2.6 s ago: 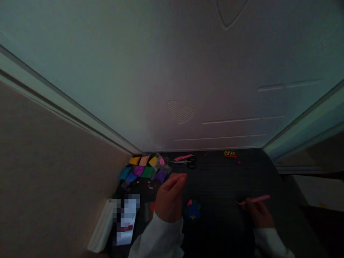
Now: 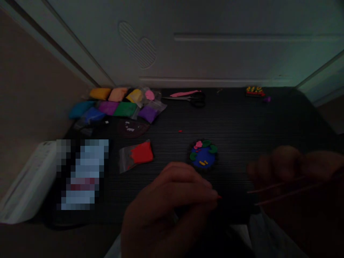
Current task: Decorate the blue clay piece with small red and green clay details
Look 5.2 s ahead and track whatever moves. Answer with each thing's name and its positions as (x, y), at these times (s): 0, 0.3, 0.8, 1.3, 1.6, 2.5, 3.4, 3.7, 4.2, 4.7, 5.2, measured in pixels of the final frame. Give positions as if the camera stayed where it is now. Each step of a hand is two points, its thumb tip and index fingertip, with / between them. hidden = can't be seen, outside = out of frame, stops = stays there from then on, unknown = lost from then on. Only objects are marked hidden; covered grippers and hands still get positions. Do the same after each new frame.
pink tweezers: (298, 188) (280, 173) (262, 142) (238, 151) (238, 151) (238, 154) (238, 151) (239, 152) (238, 152) (239, 151) (246, 149)
tiny red clay piece: (219, 197) (217, 185) (208, 170) (200, 159) (199, 159) (200, 160) (201, 161) (201, 161) (201, 161) (202, 160) (207, 151)
left hand: (216, 201)/(227, 198) (213, 193)/(222, 189) (204, 177)/(205, 162) (199, 168)/(198, 149) (199, 168)/(201, 149) (197, 169)/(202, 154) (198, 169)/(203, 155) (198, 169)/(204, 155) (198, 169)/(204, 155) (195, 170)/(199, 155) (179, 172)/(183, 158)

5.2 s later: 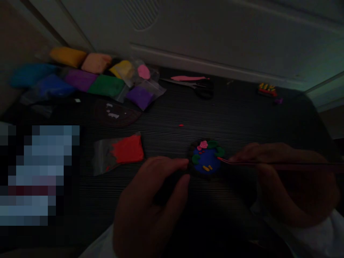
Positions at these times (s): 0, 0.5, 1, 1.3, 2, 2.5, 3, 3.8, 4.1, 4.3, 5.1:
pink tweezers: (282, 166) (274, 153) (258, 151) (255, 149) (254, 148) (253, 148) (255, 148) (253, 149) (252, 149) (252, 150) (252, 152)
tiny red clay piece: (219, 158) (212, 152) (208, 151) (206, 151) stops
left hand: (180, 181)/(188, 164) (185, 184)/(195, 172) (186, 188)/(196, 175) (188, 187)/(198, 174) (187, 189)/(197, 177) (188, 187)/(199, 176) (187, 188)/(197, 176) (190, 187)/(200, 175) (189, 189)/(199, 176) (189, 187)/(200, 175) (190, 191)/(200, 177)
right hand: (252, 174)/(256, 160) (234, 163)/(234, 155) (227, 159)/(224, 155) (226, 158)/(224, 154) (225, 157)/(222, 153) (225, 158)/(221, 154) stops

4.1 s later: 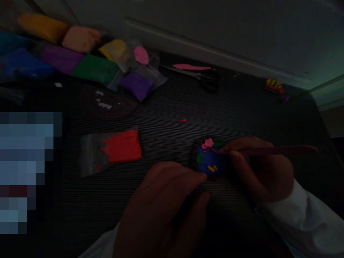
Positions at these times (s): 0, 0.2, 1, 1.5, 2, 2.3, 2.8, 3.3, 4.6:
pink tweezers: (266, 150) (266, 151) (266, 153) (269, 156) (270, 160) (267, 159) (268, 155) (267, 148) (274, 155)

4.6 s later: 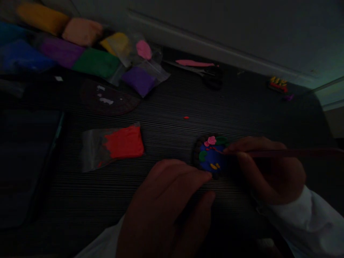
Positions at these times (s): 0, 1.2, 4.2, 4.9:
pink tweezers: (279, 153) (278, 150) (305, 130) (271, 145)
right hand: (237, 161)/(235, 156) (237, 159)/(235, 155) (272, 135)/(274, 129) (243, 154)/(240, 149)

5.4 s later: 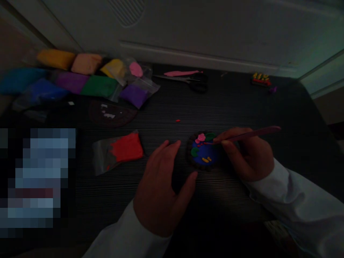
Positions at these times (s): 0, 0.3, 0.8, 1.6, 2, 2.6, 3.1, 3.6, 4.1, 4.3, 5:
left hand: (191, 174)/(181, 145) (191, 173)/(183, 145) (191, 174)/(183, 146) (194, 176)/(194, 152) (194, 176)/(193, 151) (194, 175)/(191, 150) unknown
right hand: (224, 146)/(220, 143) (224, 144)/(218, 143) (224, 145)/(219, 142) (223, 145)/(217, 143) (223, 145)/(218, 144) (223, 146)/(218, 143) (221, 147)/(215, 145) (220, 148)/(215, 147) (219, 148)/(214, 146) (219, 147)/(213, 146) (222, 147)/(216, 144)

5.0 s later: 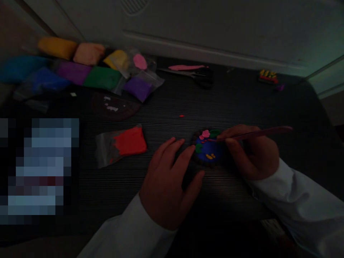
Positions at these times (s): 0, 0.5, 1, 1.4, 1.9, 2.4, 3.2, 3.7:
pink tweezers: (249, 134) (247, 135) (262, 128) (249, 110) (245, 114) (249, 115) stops
left hand: (197, 172)/(194, 147) (197, 173)/(194, 148) (197, 172)/(194, 147) (192, 166)/(189, 144) (180, 158)/(176, 144) (170, 180)/(169, 164) (178, 121)/(175, 115) (182, 119)/(177, 115)
right hand: (227, 143)/(221, 140) (227, 143)/(220, 142) (236, 137)/(233, 132) (246, 117)/(241, 112) (245, 115)/(248, 108) unknown

